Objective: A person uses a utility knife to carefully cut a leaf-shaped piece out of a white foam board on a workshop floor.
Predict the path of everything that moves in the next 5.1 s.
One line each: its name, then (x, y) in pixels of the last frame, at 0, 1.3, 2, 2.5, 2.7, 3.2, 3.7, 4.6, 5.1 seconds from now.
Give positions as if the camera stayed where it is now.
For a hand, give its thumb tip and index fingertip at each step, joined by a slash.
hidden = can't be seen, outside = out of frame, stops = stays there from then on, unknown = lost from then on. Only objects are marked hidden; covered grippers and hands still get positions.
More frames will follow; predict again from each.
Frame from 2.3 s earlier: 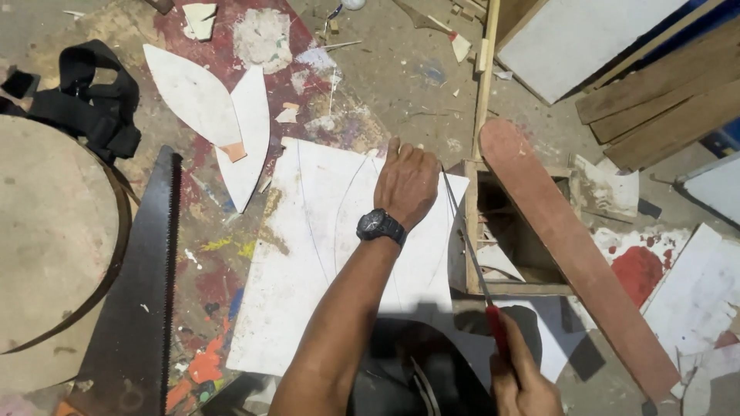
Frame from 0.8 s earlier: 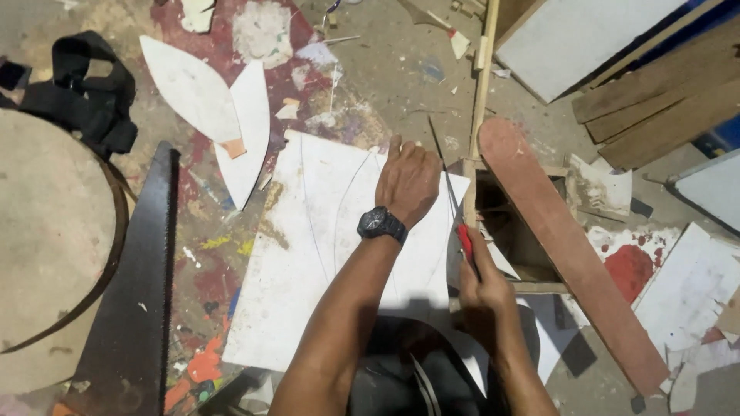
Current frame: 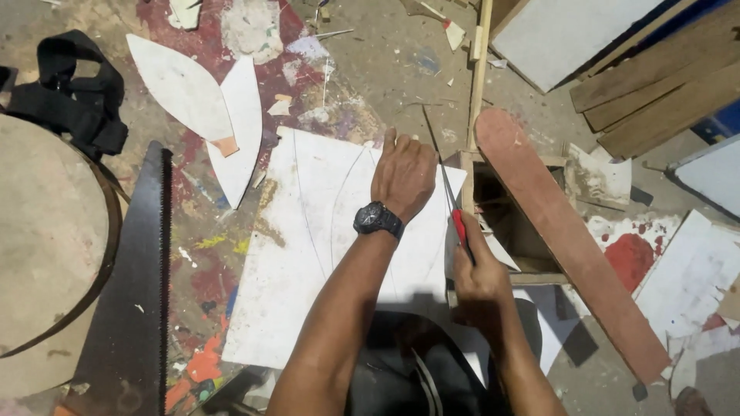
red-handled narrow saw knife: (458, 220) (457, 213) (456, 197) (486, 276) (491, 295) (467, 236) (460, 222) (457, 213) (488, 284)
right hand: (465, 254)/(465, 215) (461, 250)/(466, 211) (459, 233)/(469, 199) (495, 333)/(503, 291) (500, 348)/(507, 308) (473, 289)/(478, 243) (469, 272)/(466, 228) (466, 260)/(468, 219) (498, 342)/(507, 294)

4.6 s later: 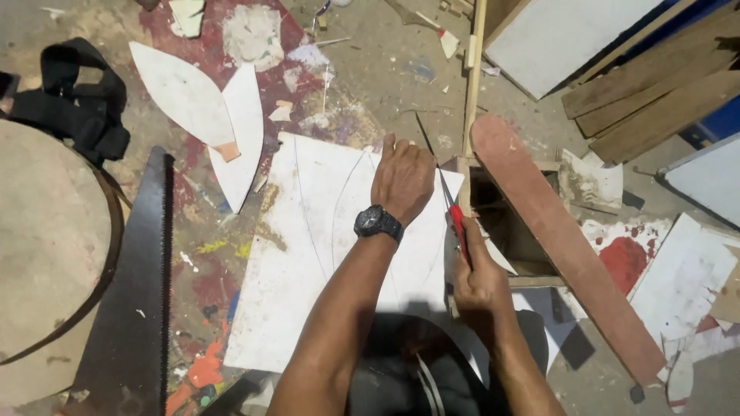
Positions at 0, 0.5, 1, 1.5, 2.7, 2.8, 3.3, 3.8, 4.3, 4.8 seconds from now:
red-handled narrow saw knife: (456, 215) (488, 284) (454, 210) (454, 214) (457, 209) (460, 215) (489, 238) (493, 263) (491, 294) (463, 230)
left hand: (424, 162)/(424, 169) (417, 166)/(424, 172) (428, 161)/(421, 172) (431, 164)/(424, 171) (421, 165)/(422, 167) (412, 168)/(421, 167) (412, 168)/(420, 165) (413, 168)/(421, 168) (416, 165)/(422, 171) (411, 169)/(421, 171)
right hand: (465, 260)/(466, 221) (498, 340)/(506, 293) (461, 255)/(466, 218) (459, 259)/(463, 220) (464, 247)/(468, 211) (468, 257)/(475, 219) (496, 286)/(507, 246) (497, 315)/(509, 275) (499, 351)/(507, 308) (473, 280)/(469, 239)

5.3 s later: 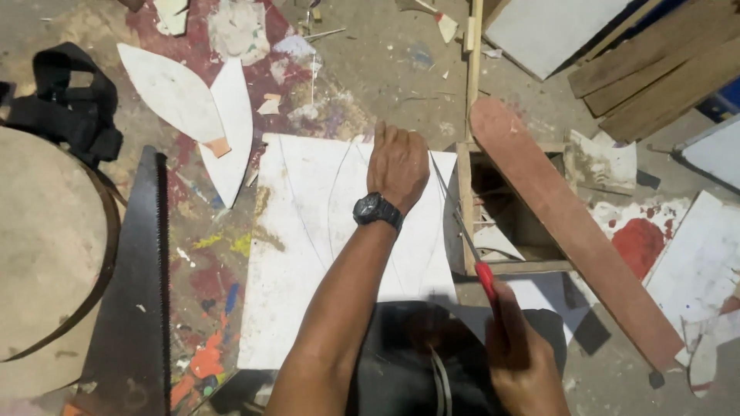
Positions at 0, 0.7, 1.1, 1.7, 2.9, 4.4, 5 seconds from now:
red-handled narrow saw knife: (483, 272) (488, 291) (458, 215) (485, 265) (475, 253) (458, 213) (458, 212)
left hand: (400, 152)/(413, 153) (402, 151)/(412, 151) (402, 150)/(411, 147) (404, 151)/(414, 147) (426, 141)/(421, 149) stops
right hand: (491, 319)/(493, 276) (503, 344)/(497, 295) (469, 265)/(469, 221) (492, 319)/(502, 270) (488, 301)/(492, 261) (466, 255)/(468, 212) (465, 252)/(463, 217)

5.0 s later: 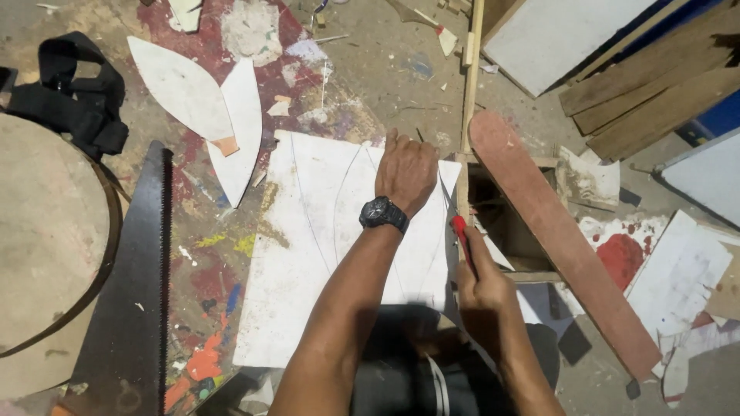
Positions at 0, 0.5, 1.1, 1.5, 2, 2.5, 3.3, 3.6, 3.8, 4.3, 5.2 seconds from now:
red-handled narrow saw knife: (459, 224) (489, 296) (464, 239) (480, 275) (481, 275) (480, 286) (491, 302) (455, 223) (463, 248) (453, 229) (452, 220)
right hand: (465, 264)/(463, 229) (501, 342)/(506, 298) (469, 284)/(475, 246) (490, 325)/(498, 281) (490, 320)/(495, 277) (493, 339)/(497, 294) (499, 352)/(504, 305) (461, 265)/(464, 221) (469, 282)/(478, 242) (462, 269)/(463, 231) (459, 259)/(459, 221)

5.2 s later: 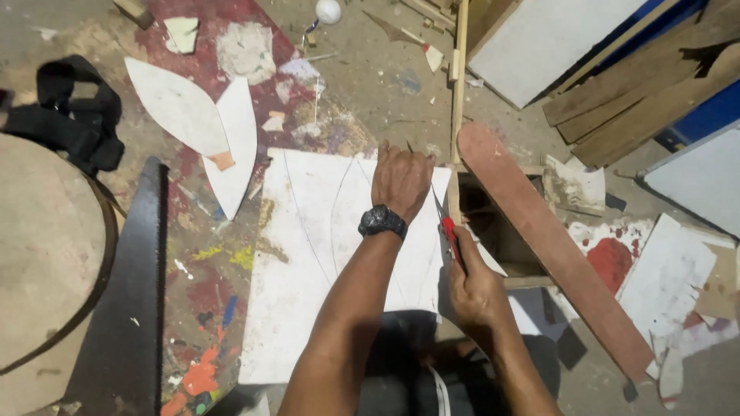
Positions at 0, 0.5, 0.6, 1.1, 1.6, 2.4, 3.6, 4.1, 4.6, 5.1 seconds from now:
red-handled narrow saw knife: (449, 225) (458, 246) (456, 240) (455, 242) (455, 239) (464, 258) (455, 256) (486, 309) (456, 246) (465, 266)
right hand: (456, 263)/(455, 226) (466, 286)/(472, 249) (463, 286)/(466, 247) (429, 309)/(462, 260) (469, 281)/(467, 244) (476, 309)/(478, 268) (464, 318)/(467, 255) (493, 359)/(502, 320) (465, 306)/(467, 251) (474, 318)/(467, 266)

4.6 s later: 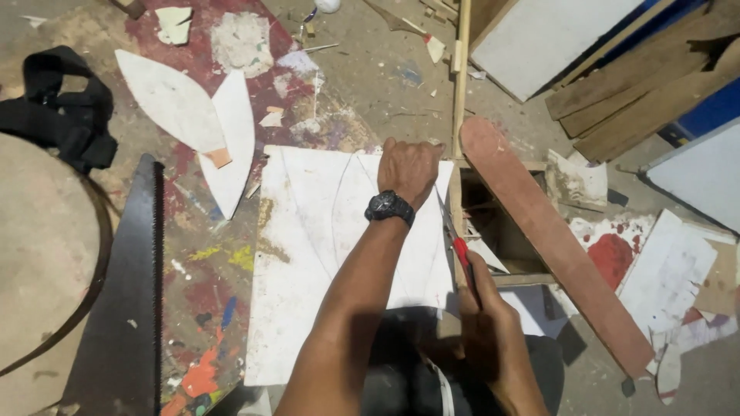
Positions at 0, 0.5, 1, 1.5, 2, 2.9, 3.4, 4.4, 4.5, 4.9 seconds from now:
red-handled narrow saw knife: (460, 247) (469, 268) (489, 300) (455, 238) (460, 250) (469, 272) (479, 294) (457, 238) (455, 239) (487, 300)
left hand: (435, 147)/(427, 176) (420, 152)/(431, 174) (431, 146)/(428, 174) (432, 147)/(427, 175) (440, 145)/(426, 175) (439, 147)/(429, 175) (441, 144)/(428, 171) (445, 152)/(425, 167) stops
right hand: (469, 308)/(471, 252) (479, 322)/(472, 268) (498, 356)/(504, 311) (464, 281)/(465, 237) unknown

